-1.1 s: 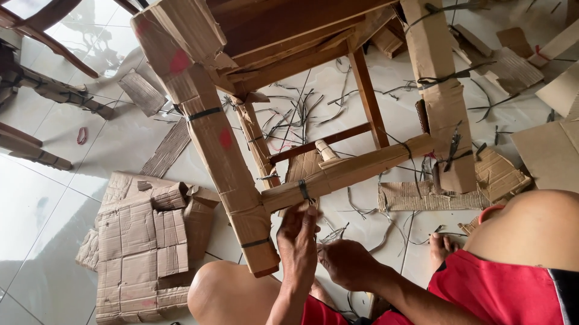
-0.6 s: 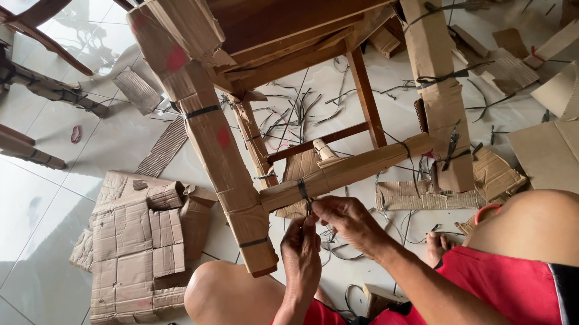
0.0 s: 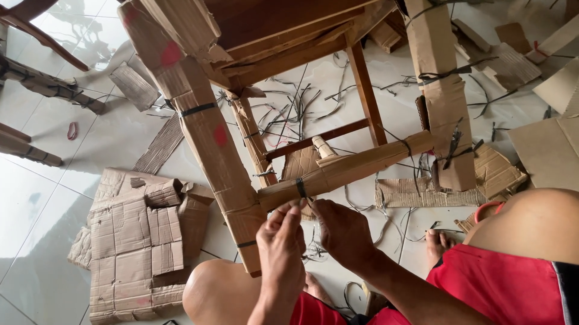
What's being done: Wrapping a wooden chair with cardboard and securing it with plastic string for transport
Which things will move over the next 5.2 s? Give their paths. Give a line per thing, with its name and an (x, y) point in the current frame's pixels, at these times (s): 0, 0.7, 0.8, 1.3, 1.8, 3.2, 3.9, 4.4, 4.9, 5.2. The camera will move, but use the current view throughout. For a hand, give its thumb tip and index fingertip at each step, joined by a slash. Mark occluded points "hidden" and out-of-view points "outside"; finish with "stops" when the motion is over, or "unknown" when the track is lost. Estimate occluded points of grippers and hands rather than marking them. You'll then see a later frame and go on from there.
left hand: (294, 208)/(305, 205) (304, 216)/(313, 213) (311, 222)/(317, 218) (306, 218)/(302, 211) (304, 226)/(303, 218) (300, 222)/(288, 213) (309, 229)/(286, 215) (306, 227)/(308, 223) (300, 222)/(299, 222) (307, 219)/(306, 218)
right hand: (321, 217)/(314, 206) (313, 215)/(309, 212) (326, 206)/(318, 204) (321, 205)/(312, 211) (322, 229)/(297, 212) (312, 221)/(303, 207) (305, 214)/(308, 213) (314, 181)/(314, 182) (300, 163)/(301, 173) (297, 150)/(298, 159)

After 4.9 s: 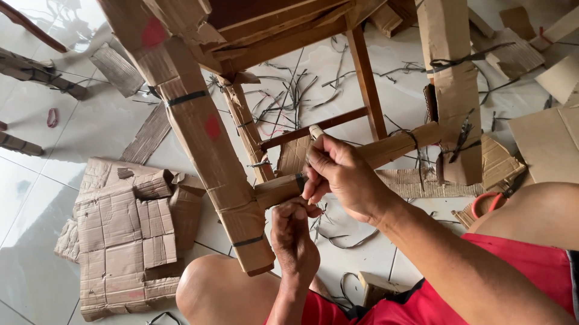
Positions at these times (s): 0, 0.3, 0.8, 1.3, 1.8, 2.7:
black plastic string: (303, 189) (310, 190) (304, 184) (285, 187) (297, 182) (307, 187)
orange-handled scissors: (492, 200) (492, 200) (492, 200) (492, 200) (494, 200) (391, 260)
left hand: (306, 215)/(305, 215) (313, 213)/(313, 211) (314, 221)/(303, 216) (301, 208)/(305, 204) (303, 213)/(321, 204) (315, 226)/(324, 221)
right hand: (309, 153)/(310, 164) (306, 140)/(308, 150) (347, 175)/(340, 161) (457, 198)/(468, 192) (479, 205)/(499, 210) (386, 269)/(382, 251)

